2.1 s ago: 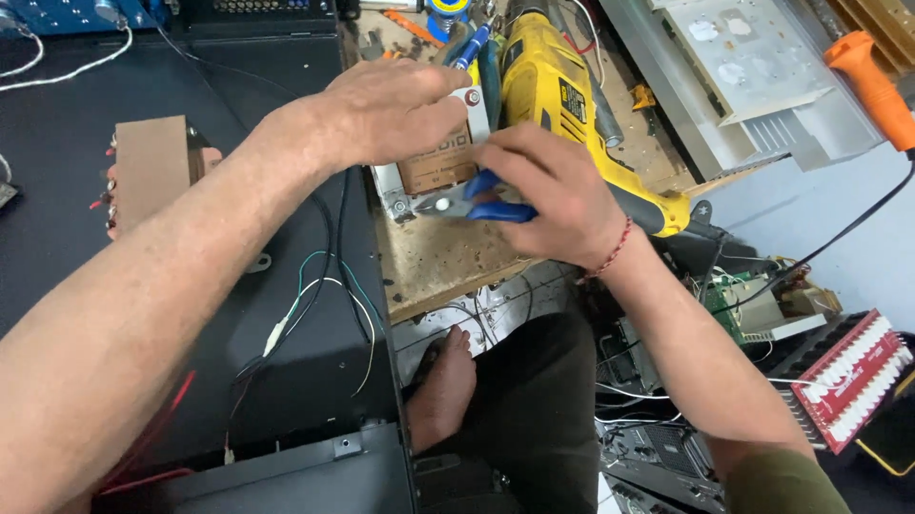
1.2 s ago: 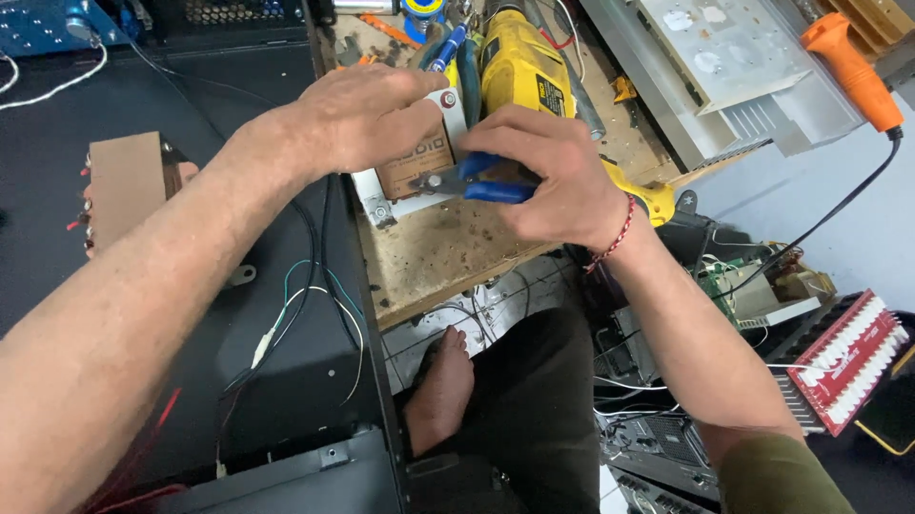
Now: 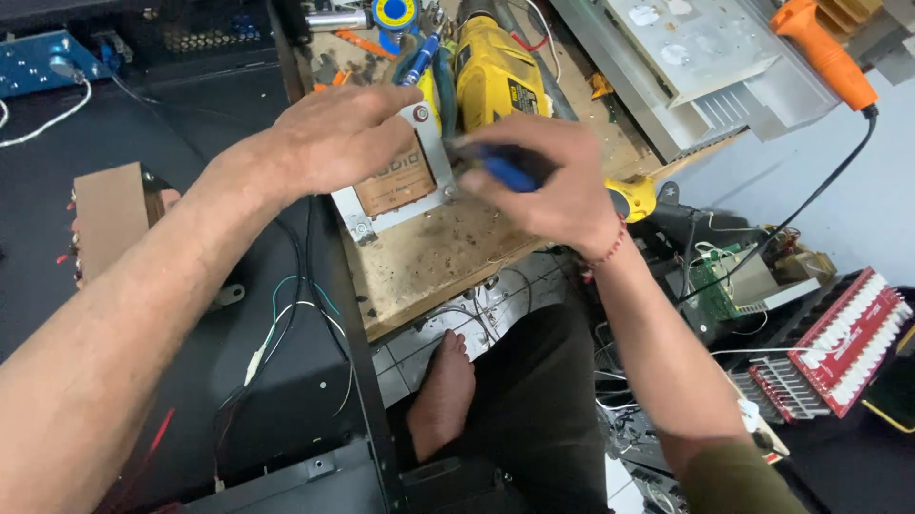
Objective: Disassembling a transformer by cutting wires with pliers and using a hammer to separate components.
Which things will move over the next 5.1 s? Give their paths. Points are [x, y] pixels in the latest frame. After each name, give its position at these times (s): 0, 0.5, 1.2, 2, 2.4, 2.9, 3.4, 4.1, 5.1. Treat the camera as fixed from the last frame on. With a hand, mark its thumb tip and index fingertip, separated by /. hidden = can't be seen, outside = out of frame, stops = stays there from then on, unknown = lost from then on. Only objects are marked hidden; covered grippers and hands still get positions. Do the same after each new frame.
grey transformer with orange 10A label: [389, 168] [428, 212] [423, 224] [417, 238] [427, 221] [427, 216] [457, 223] [431, 223] [409, 191]
blue-handled cutting pliers: [493, 161] [588, 269] [578, 363] [553, 381] [554, 382] [550, 301] [547, 319] [532, 302] [533, 297]
left hand: [403, 128]/[418, 88] [440, 204]/[448, 124] [308, 319]/[514, 246] [470, 267]/[427, 209] [498, 191]/[394, 215] [432, 260]/[441, 156] [483, 241]/[457, 168] [476, 213]/[433, 191] [450, 152]/[416, 163]
right hand: [462, 176]/[454, 152] [557, 264]/[566, 253] [557, 366]/[557, 353] [535, 385]/[532, 373] [533, 378]/[539, 365] [529, 284]/[545, 283] [515, 299]/[528, 283] [491, 310]/[491, 294] [486, 273]/[502, 273]

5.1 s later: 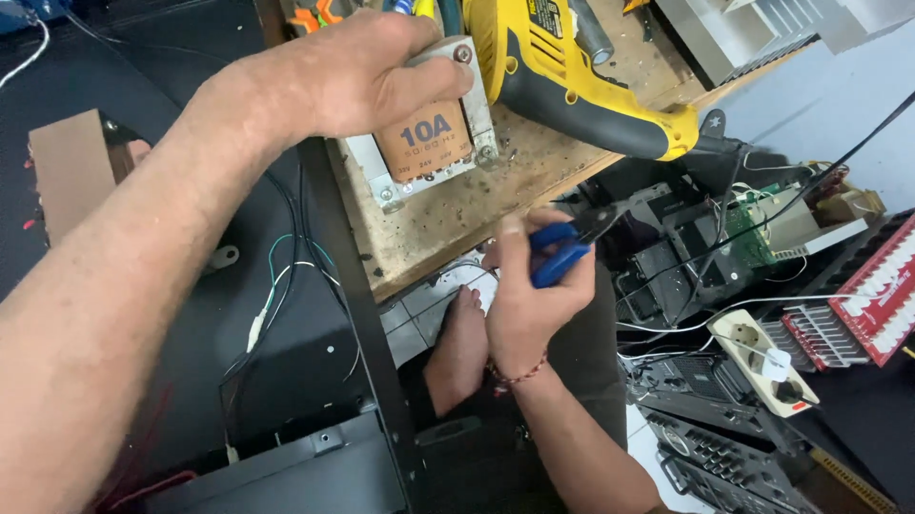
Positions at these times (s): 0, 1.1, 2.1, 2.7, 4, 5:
blue-handled cutting pliers: [566, 244] [513, 209] [487, 229] [476, 219] [534, 177] [511, 179]
left hand: [466, 73]/[426, 92] [471, 84]/[428, 82] [473, 93]/[432, 90] [466, 88]/[416, 96] stops
right hand: [511, 218]/[530, 218] [440, 194]/[478, 194] [421, 197]/[476, 187] [403, 197]/[471, 175] [469, 177]/[519, 140] [465, 174]/[508, 147]

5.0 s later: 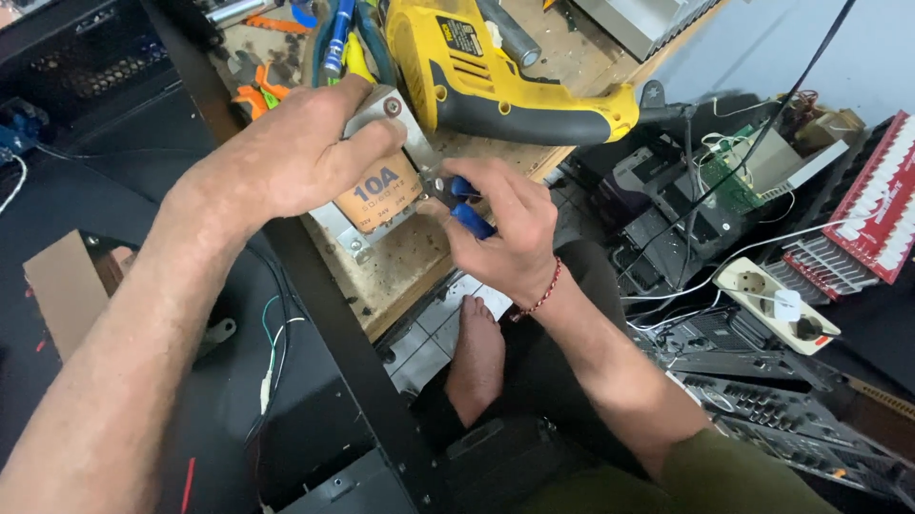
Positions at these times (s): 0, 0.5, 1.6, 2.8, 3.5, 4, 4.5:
grey transformer with orange 10A label: [372, 177] [387, 183] [424, 215] [411, 213] [426, 189] [438, 138] outside
blue-handled cutting pliers: [457, 201] [542, 210] [506, 257] [562, 328] [553, 324] [554, 320] [549, 317]
left hand: [398, 129]/[370, 136] [420, 152]/[383, 154] [436, 163]/[423, 155] outside [449, 287]/[407, 177] [452, 227]/[398, 53] outside
right hand: [415, 207]/[447, 173] [502, 192]/[510, 188] [515, 255]/[499, 227] [548, 340]/[553, 322] [546, 338]/[550, 316] [544, 332]/[553, 319] [540, 333]/[548, 316]

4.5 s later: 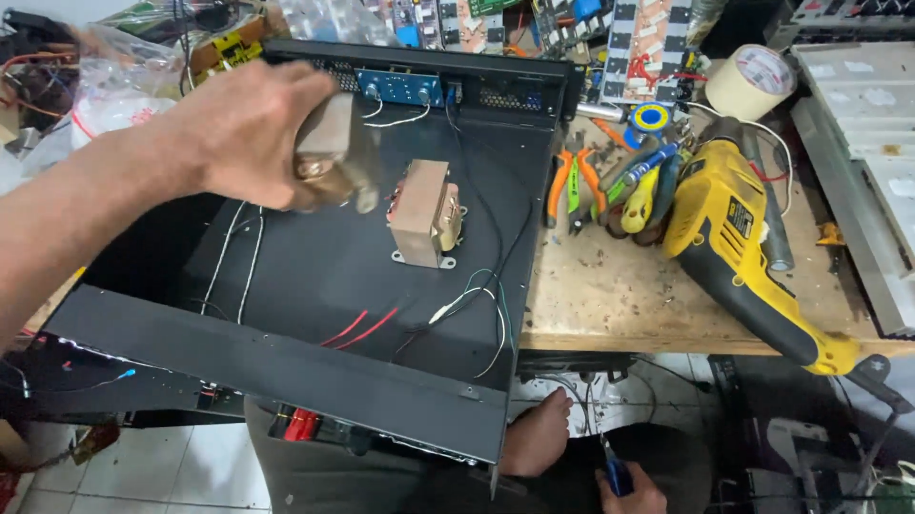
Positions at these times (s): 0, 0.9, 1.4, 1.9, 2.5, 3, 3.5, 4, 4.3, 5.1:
grey transformer with orange 10A label: [329, 154] [325, 196] stops
brown transformer with yellow label: [425, 211] [425, 211] [433, 216] [494, 171] [606, 278] [605, 259] stops
blue-handled cutting pliers: [615, 468] [616, 472] [614, 469] [606, 467] [608, 473] [708, 428] [425, 172] [441, 210] [444, 218] [434, 216]
claw hammer: [765, 200] [765, 200] [765, 200] [765, 200] [765, 200] [765, 200] [767, 185] [770, 170] [783, 157] [815, 111]
roll of masking tape: [749, 83] [749, 83] [749, 83] [749, 83] [749, 83] [749, 83] [749, 83] [749, 83] [749, 83] [734, 61]
left hand: [315, 194]/[326, 114] [374, 257]/[425, 129] [416, 254]/[447, 174] [423, 220]/[534, 72] [545, 290]/[685, 246] [722, 415]/[735, 312] [454, 182]/[448, 173] [425, 216]/[412, 220] [424, 225]/[416, 226] [431, 214]/[413, 214]
right hand: [597, 472]/[614, 467] [600, 477]/[616, 474] [600, 474]/[615, 472] [598, 474]/[613, 470] [600, 476]/[618, 465] [751, 446]/[768, 381] [773, 170]/[783, 163] [769, 238]/[775, 225] [757, 152]/[769, 165] [807, 118]/[817, 120]

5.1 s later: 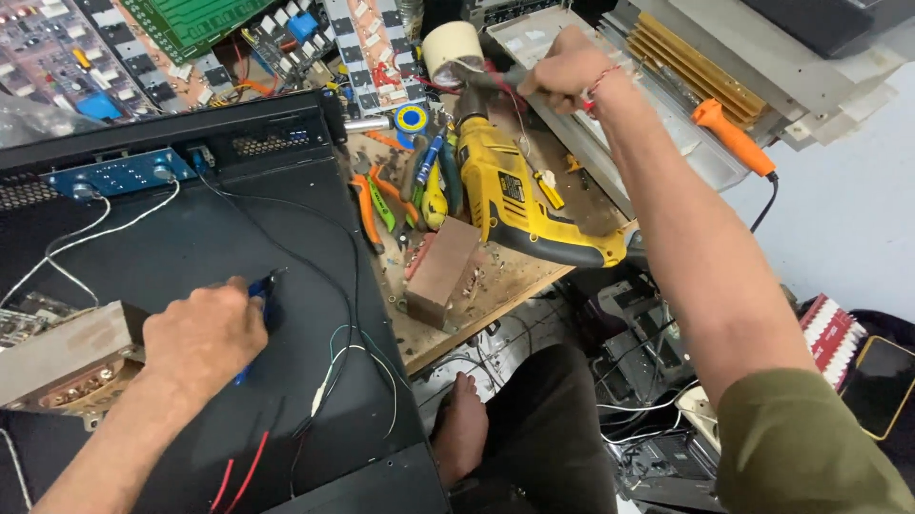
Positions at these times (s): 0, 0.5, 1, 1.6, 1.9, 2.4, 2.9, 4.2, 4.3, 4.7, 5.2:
brown transformer with yellow label: [446, 268] [446, 268] [446, 268] [446, 276] [452, 282] [426, 274] [423, 276] stops
blue-handled cutting pliers: [257, 300] [255, 316] [258, 320] [239, 309] stops
claw hammer: [526, 83] [514, 56] [592, 91] [593, 383] [525, 373] [529, 361] [527, 356] [527, 368] [493, 373] [483, 365] [536, 336]
roll of masking tape: [453, 54] [422, 49] [480, 65] hidden hidden hidden hidden hidden hidden hidden hidden
left hand: [254, 307]/[233, 315] [247, 306]/[223, 314] [251, 292]/[230, 301] [489, 226]/[496, 208] [490, 226]/[467, 250] [449, 200]/[444, 242] [448, 193]/[416, 229] [446, 197]/[417, 223] [445, 198]/[417, 226] [446, 196]/[420, 229] [447, 196]/[419, 221]
right hand: [524, 92]/[531, 92] [526, 58]/[535, 61] [571, 175]/[566, 161] [574, 410]/[559, 433] [525, 394]/[507, 434] [533, 374]/[519, 419] [526, 367]/[508, 414] [509, 382]/[493, 404] [472, 403]/[467, 423] [471, 390]/[472, 414] [528, 362]/[531, 396]

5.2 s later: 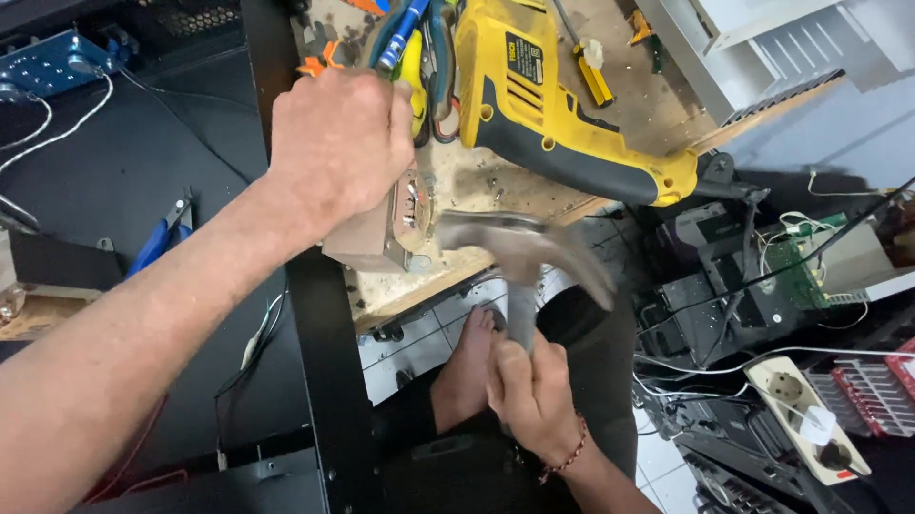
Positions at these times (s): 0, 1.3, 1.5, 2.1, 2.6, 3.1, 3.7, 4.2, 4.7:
brown transformer with yellow label: [377, 214] [381, 213] [378, 208] [379, 205] [383, 215] [384, 207] [414, 195] [393, 203] [392, 202]
claw hammer: [520, 307] [521, 320] [504, 315] [489, 319] [595, 343] [573, 380] [577, 382] [557, 382] [552, 387]
left hand: [406, 89]/[373, 128] [414, 86]/[380, 130] [413, 87]/[379, 133] [415, 83]/[380, 135] [426, 98]/[388, 134] [352, 273]/[377, 171] [459, 197]/[345, 149] [319, 241]/[395, 189] [397, 209]/[358, 173]
right hand: [503, 341]/[501, 383] [511, 351]/[514, 347] [499, 347]/[500, 313] [482, 353]/[479, 324] [576, 372]/[565, 403] [564, 404]/[567, 438] [563, 409]/[560, 426] [548, 406]/[550, 430] [543, 409]/[540, 426]

